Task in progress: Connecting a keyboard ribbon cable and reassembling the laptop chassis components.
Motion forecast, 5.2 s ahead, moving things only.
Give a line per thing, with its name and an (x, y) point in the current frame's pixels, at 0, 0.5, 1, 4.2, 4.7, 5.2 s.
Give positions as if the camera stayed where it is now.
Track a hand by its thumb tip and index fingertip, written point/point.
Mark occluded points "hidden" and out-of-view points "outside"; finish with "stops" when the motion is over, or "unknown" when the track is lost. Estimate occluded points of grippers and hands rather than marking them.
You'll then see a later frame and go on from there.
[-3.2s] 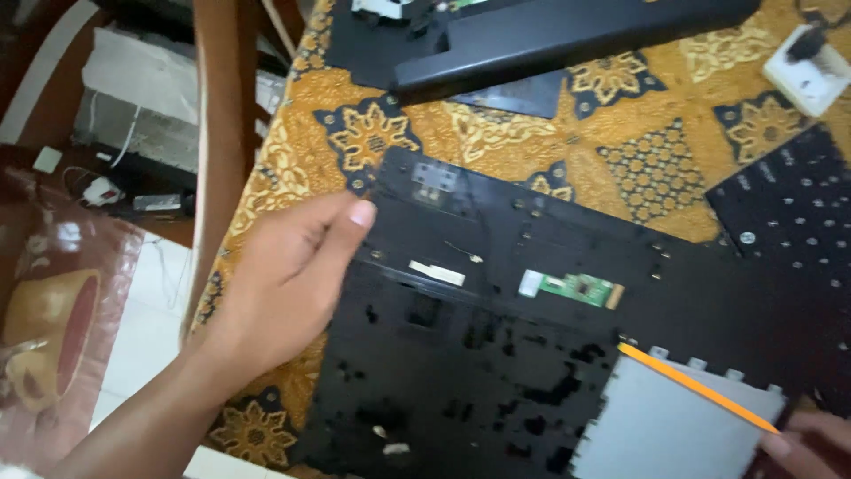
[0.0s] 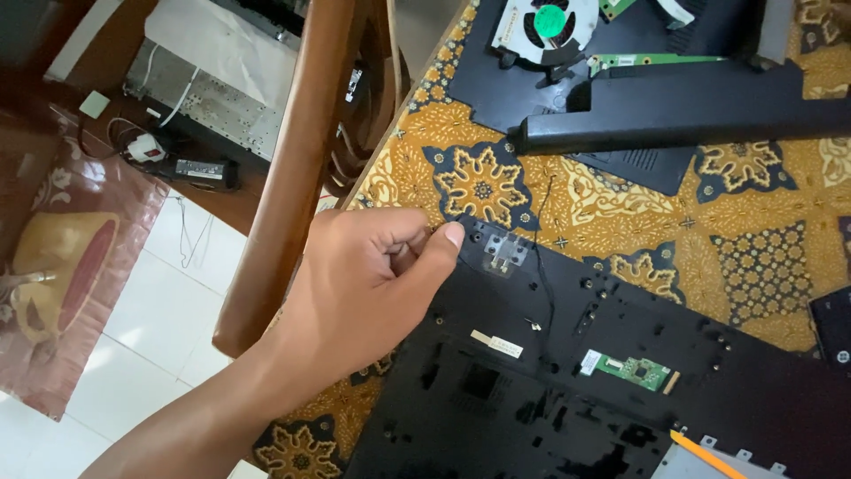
black laptop chassis: (585, 412) (528, 402) (549, 400) outside (785, 124) (824, 103)
orange plastic pry tool: (729, 470) (729, 470) (729, 470) outside (705, 214) (705, 214)
left hand: (451, 232)/(372, 275) (447, 216)/(380, 276) (429, 257)/(409, 296) (612, 68)/(614, 56) (501, 43)/(479, 39) unknown

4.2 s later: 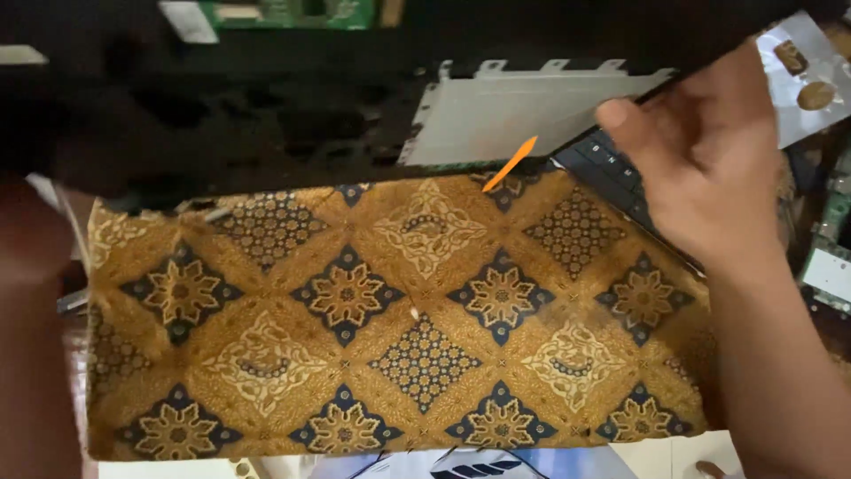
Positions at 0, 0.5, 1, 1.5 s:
black laptop chassis: (359, 87) (308, 85) (295, 47) outside
orange plastic pry tool: (511, 164) (365, 206) stops
left hand: (40, 142)/(84, 113) (13, 154)/outside unknown
right hand: (604, 108)/(637, 21) (613, 91)/(663, 50) (638, 69)/(673, 40) (707, 36)/outside

